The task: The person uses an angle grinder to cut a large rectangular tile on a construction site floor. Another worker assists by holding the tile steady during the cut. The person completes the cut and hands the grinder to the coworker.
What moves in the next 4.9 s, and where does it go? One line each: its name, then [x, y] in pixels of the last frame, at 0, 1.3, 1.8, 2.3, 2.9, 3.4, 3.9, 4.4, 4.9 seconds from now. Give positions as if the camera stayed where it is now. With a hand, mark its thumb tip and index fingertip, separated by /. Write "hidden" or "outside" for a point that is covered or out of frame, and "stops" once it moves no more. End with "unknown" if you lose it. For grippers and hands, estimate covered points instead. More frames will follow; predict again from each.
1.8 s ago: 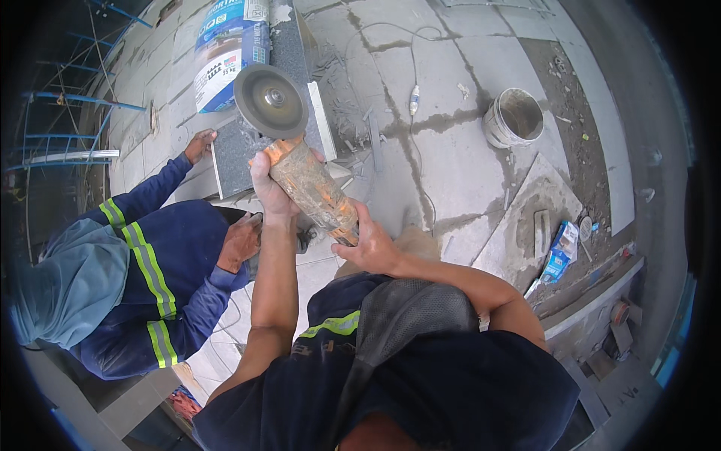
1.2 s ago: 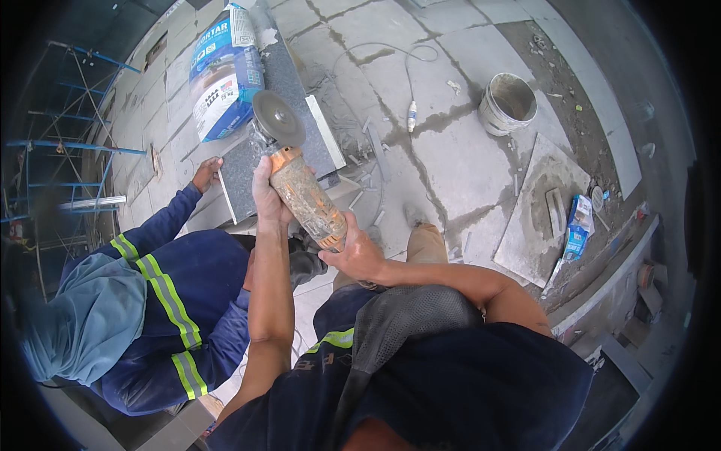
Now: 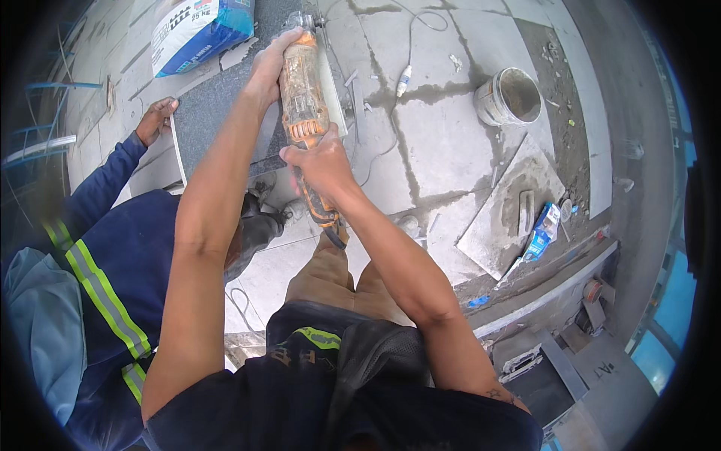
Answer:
orange angle grinder: [303, 103] [312, 91] [313, 89] [312, 91] [314, 93] [314, 94] [312, 99] [312, 102] [313, 106]
right hand: [284, 150]/[311, 135] [290, 138]/[320, 123] [290, 137]/[318, 124] [289, 139]/[317, 123] [291, 141]/[319, 126] [293, 144]/[320, 128] [293, 147]/[320, 130] [294, 150]/[322, 133] [295, 153]/[321, 137]

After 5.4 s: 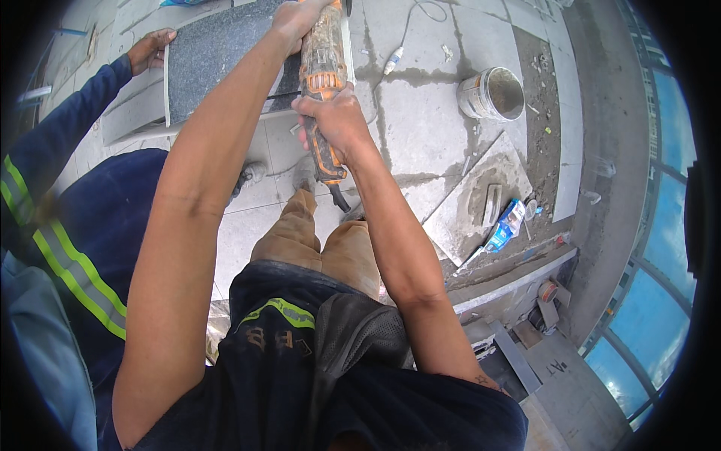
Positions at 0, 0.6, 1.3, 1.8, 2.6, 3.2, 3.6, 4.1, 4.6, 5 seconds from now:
right hand: [296, 104]/[324, 92] [295, 109]/[323, 96] [296, 97]/[306, 100] [295, 102]/[308, 104] [296, 102]/[304, 106] [295, 103]/[304, 106] [298, 104]/[311, 106] [299, 109]/[310, 109] [300, 113]/[322, 107] [299, 108]/[316, 105]

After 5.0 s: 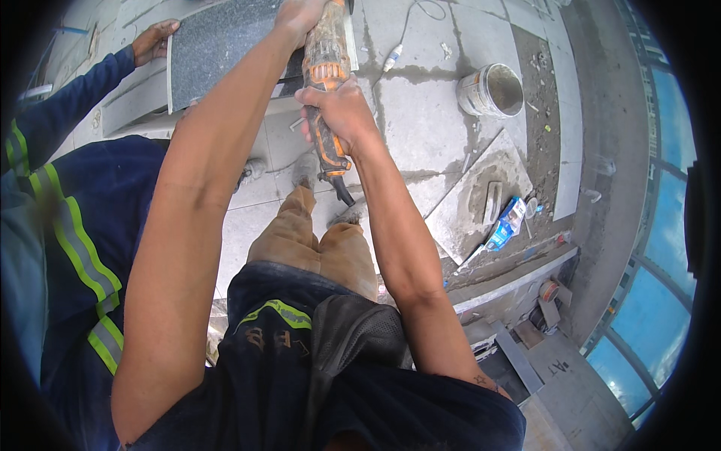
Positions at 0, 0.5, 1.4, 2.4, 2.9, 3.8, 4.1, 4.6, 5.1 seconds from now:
orange angle grinder: [327, 52] [325, 54] [325, 60] [326, 64] [325, 64] [326, 68] [324, 57] stops
right hand: [298, 93]/[315, 92] [298, 96]/[312, 97] [298, 103]/[306, 107] [300, 108]/[310, 109] [298, 109]/[320, 103] [299, 114]/[324, 105] [296, 102]/[312, 102] [298, 105]/[309, 108] [297, 105]/[303, 109]

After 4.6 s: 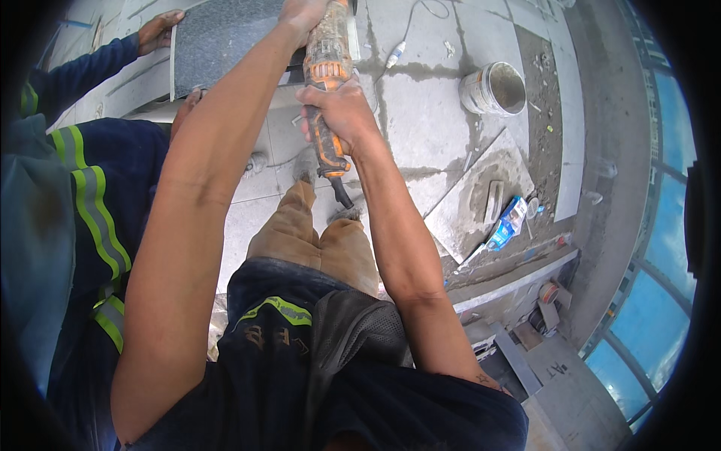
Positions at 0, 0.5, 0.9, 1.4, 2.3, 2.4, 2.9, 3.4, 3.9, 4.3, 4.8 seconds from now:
right hand: [301, 92]/[312, 96] [299, 92]/[305, 96] [299, 80]/[305, 85] [299, 92]/[304, 96] [299, 97]/[305, 102] [299, 98]/[305, 102] [298, 100]/[305, 105] [298, 96]/[303, 101] [298, 102]/[304, 106] stops

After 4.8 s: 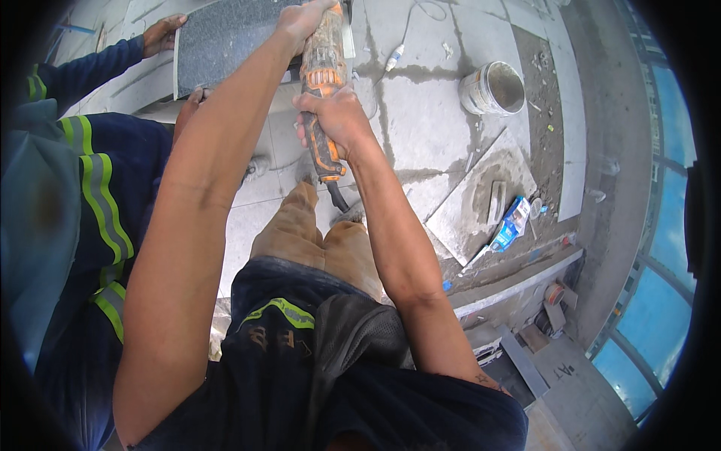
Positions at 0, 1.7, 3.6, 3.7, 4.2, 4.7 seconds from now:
right hand: [297, 100]/[304, 103] [298, 111]/[318, 105] [298, 113]/[306, 114] [298, 113]/[306, 115] [298, 109]/[306, 110] [298, 115]/[306, 117]

